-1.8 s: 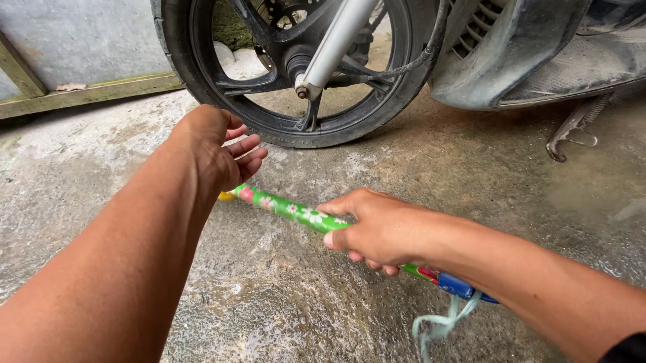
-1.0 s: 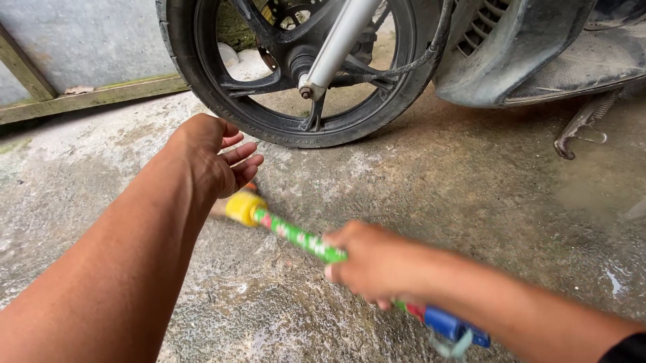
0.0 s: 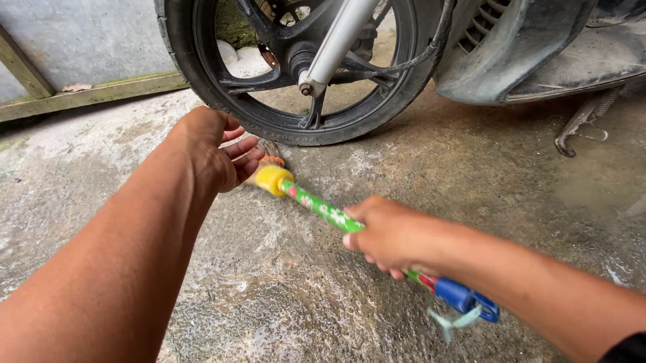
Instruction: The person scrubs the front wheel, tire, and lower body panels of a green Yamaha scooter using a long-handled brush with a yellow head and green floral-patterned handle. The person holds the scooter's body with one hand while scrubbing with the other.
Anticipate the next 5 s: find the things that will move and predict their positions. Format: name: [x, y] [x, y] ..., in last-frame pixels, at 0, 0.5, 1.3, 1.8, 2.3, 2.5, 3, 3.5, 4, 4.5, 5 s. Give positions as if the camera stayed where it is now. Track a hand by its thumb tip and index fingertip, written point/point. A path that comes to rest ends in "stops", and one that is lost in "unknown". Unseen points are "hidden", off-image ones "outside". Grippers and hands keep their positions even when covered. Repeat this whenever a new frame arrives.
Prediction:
stick broom with yellow head and green floral handle: [322, 209] [323, 204] [316, 216] stops
right hand: [356, 243]/[355, 220] [356, 237]/[356, 214] [353, 248]/[352, 220] [350, 249]/[349, 219] [348, 250]/[348, 219] stops

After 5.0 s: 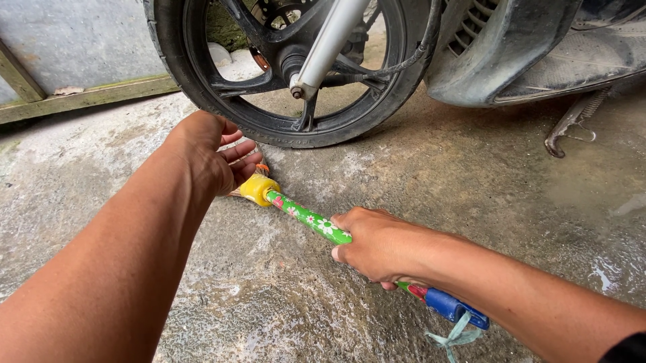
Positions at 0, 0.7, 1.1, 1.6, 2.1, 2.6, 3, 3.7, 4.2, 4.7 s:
stick broom with yellow head and green floral handle: [309, 219] [310, 220] [309, 221] [309, 222] [308, 223] [306, 223] [304, 188] [298, 229] [294, 224] [295, 224]
left hand: [232, 129]/[239, 135] [233, 129]/[239, 135] [232, 129]/[239, 134] [232, 130]/[239, 135] [232, 130]/[238, 135] [231, 130]/[238, 135] [229, 125]/[236, 132] [211, 128]/[219, 134] [202, 136]/[211, 140] [208, 135]/[219, 139]
right hand: [342, 251]/[341, 222] [343, 255]/[340, 225] [343, 256]/[341, 224] [343, 258]/[341, 223] [340, 258]/[341, 222] [339, 258]/[338, 224] [348, 221]/[343, 193] [336, 265]/[332, 237] [327, 259]/[326, 232] [324, 256]/[324, 224]

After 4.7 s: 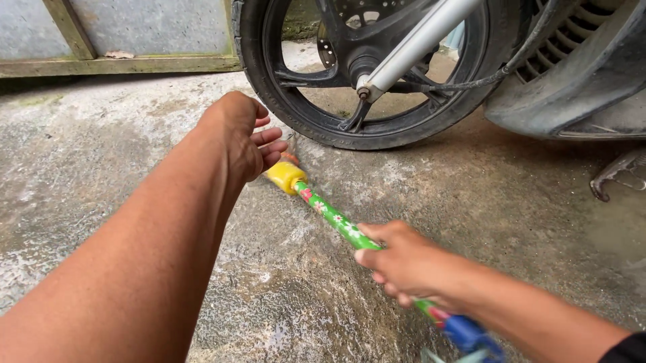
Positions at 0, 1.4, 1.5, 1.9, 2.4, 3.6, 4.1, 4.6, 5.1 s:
stick broom with yellow head and green floral handle: [336, 219] [401, 223] [410, 223] [574, 225] [617, 221] [562, 226] [595, 219] [590, 226] [598, 227]
left hand: [263, 113]/[270, 120] [295, 166]/[300, 171] [319, 175]/[324, 181] [461, 218]/[462, 223] [633, 105]/[639, 94] [559, 134]/[580, 94] [547, 69]/[630, 36] [553, 43]/[636, 16] [565, 41]/[644, 12]
right hand: [365, 257]/[363, 224] [442, 257]/[425, 224] [463, 259]/[433, 226] [644, 266]/[601, 232] [639, 264]/[636, 245] [592, 264]/[583, 244] [609, 257]/[605, 248] [607, 269]/[603, 256] [610, 274]/[600, 263]

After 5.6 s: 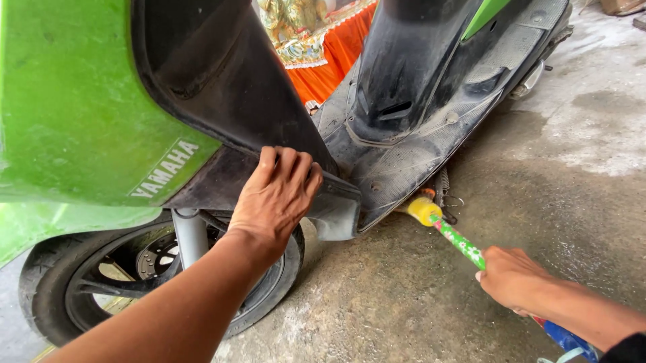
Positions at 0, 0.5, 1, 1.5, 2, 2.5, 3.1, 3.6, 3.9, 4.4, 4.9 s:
stick broom with yellow head and green floral handle: [456, 239] [461, 246] [421, 279] [426, 280] [437, 271] [457, 250] [461, 246] [442, 253] [429, 282] [435, 264] [443, 254]
left hand: [293, 194]/[308, 162] [294, 193]/[307, 163] [301, 190]/[311, 164] [307, 188]/[316, 164] [308, 189]/[315, 167] [304, 188]/[312, 166] [305, 189]/[313, 166] [303, 186]/[312, 164] [303, 192]/[314, 168] [300, 194]/[314, 164] [302, 188]/[309, 168]
right hand: [481, 276]/[485, 273] [482, 278]/[486, 277] [463, 311]/[455, 287] [464, 308]/[458, 281] [469, 309]/[468, 285] [479, 284]/[481, 270] [477, 280]/[484, 260] [470, 288]/[469, 262] [464, 316]/[458, 290] [465, 302]/[461, 279] [462, 292]/[470, 285]

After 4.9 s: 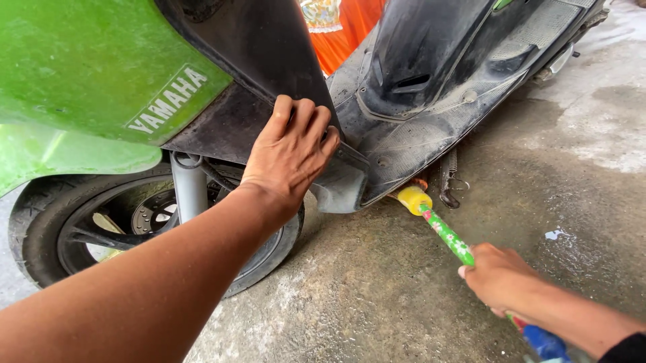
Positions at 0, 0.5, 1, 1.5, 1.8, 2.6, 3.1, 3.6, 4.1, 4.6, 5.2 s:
stick broom with yellow head and green floral handle: [446, 234] [445, 233] [426, 240] [390, 273] [440, 238] [415, 261] [547, 244] outside outside [630, 165] [601, 173]
left hand: [310, 150]/[319, 130] [309, 152]/[323, 125] [307, 150]/[317, 129] [311, 153]/[319, 131] [310, 152]/[319, 129] [305, 151]/[318, 127] [324, 158]/[331, 133] [317, 175]/[330, 140] [301, 161]/[319, 150] [273, 188]/[317, 145] [315, 151]/[309, 153]
right hand: [462, 273]/[470, 267] [464, 268]/[468, 263] [445, 277]/[451, 262] [427, 313]/[421, 287] [455, 281]/[460, 271] [441, 301]/[442, 286] [637, 266]/[593, 241] outside outside outside [645, 196]/outside

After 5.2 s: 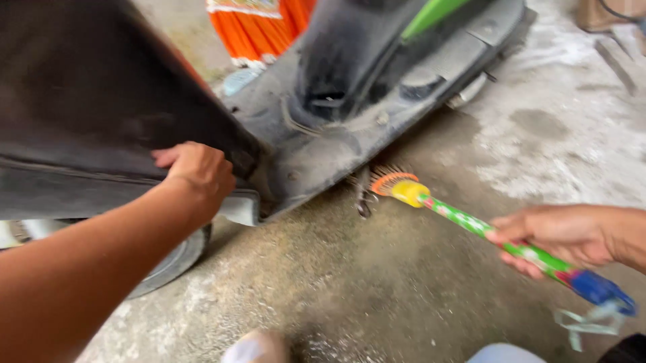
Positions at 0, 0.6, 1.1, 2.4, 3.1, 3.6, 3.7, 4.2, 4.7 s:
stick broom with yellow head and green floral handle: [461, 219] [446, 202] [480, 178] [429, 214] [442, 224] [429, 218] [450, 218] [435, 225] [445, 202]
left hand: [210, 191]/[208, 190] [392, 243]/[384, 239] [367, 229]/[358, 226] [362, 216]/[353, 210] [362, 205]/[364, 194] [356, 205]/[347, 194] [360, 206]/[357, 197] [361, 204]/[353, 194] [353, 208]/[341, 202]
right hand: [488, 243]/[501, 243] [472, 233]/[472, 216] [482, 220]/[492, 216] [458, 248]/[460, 252] [470, 261]/[475, 247] [460, 263]/[467, 247] [475, 258]/[478, 249] [465, 270]/[474, 245] [465, 245]/[474, 228]

